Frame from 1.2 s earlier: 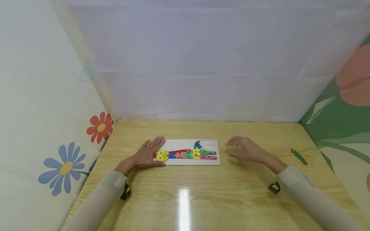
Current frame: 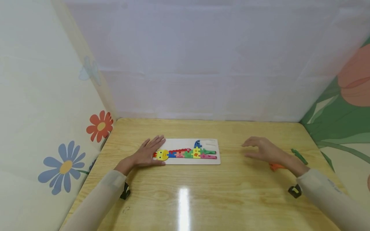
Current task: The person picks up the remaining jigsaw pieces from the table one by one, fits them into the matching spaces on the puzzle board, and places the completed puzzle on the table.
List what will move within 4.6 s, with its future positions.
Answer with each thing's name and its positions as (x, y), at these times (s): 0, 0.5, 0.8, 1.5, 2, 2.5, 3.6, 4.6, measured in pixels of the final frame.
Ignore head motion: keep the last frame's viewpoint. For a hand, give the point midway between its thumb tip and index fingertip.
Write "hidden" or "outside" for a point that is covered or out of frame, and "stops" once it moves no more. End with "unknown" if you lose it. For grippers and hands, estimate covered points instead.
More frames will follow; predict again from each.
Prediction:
right hand: (237, 151) (244, 151) (249, 151) (257, 155) (262, 159) (265, 163) stops

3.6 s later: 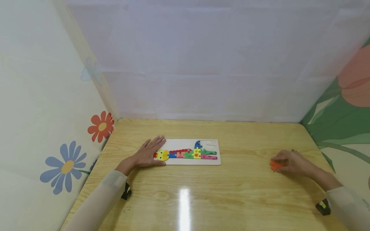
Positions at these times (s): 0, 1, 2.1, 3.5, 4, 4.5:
orange giraffe-leg jigsaw piece: (277, 166) (275, 165) (272, 162) (262, 153) (259, 151) (255, 148)
right hand: (268, 166) (267, 164) (265, 162) (255, 154) (252, 151) (248, 149)

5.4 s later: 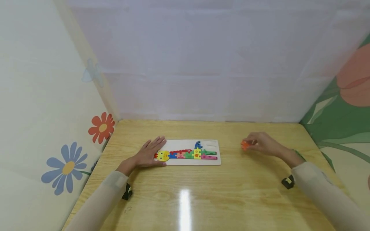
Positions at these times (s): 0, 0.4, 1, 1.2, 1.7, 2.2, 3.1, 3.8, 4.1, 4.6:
orange giraffe-leg jigsaw piece: (246, 145) (242, 145) (236, 145) (234, 145) (230, 144) (226, 144) (220, 143) (216, 142) stops
right hand: (239, 146) (235, 145) (229, 145) (227, 145) (222, 144) (218, 144) (212, 144) (208, 143) (206, 144) (205, 144)

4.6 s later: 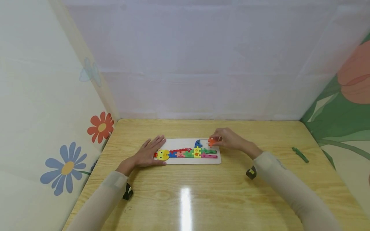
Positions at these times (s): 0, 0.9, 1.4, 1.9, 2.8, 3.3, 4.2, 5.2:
orange giraffe-leg jigsaw piece: (213, 141) (209, 142) (207, 143) stops

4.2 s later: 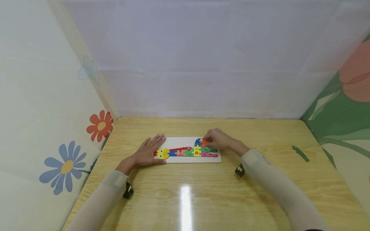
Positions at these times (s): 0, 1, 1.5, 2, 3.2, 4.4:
right hand: (198, 143) (199, 144) (199, 144) (202, 143) (213, 142) (228, 143)

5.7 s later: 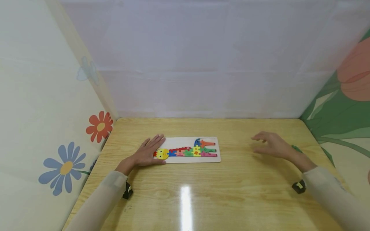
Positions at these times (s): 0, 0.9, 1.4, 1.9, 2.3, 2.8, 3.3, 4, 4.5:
right hand: (247, 145) (259, 145) (266, 145) (273, 145) (277, 145) (282, 146) (286, 148) (289, 151) (289, 152)

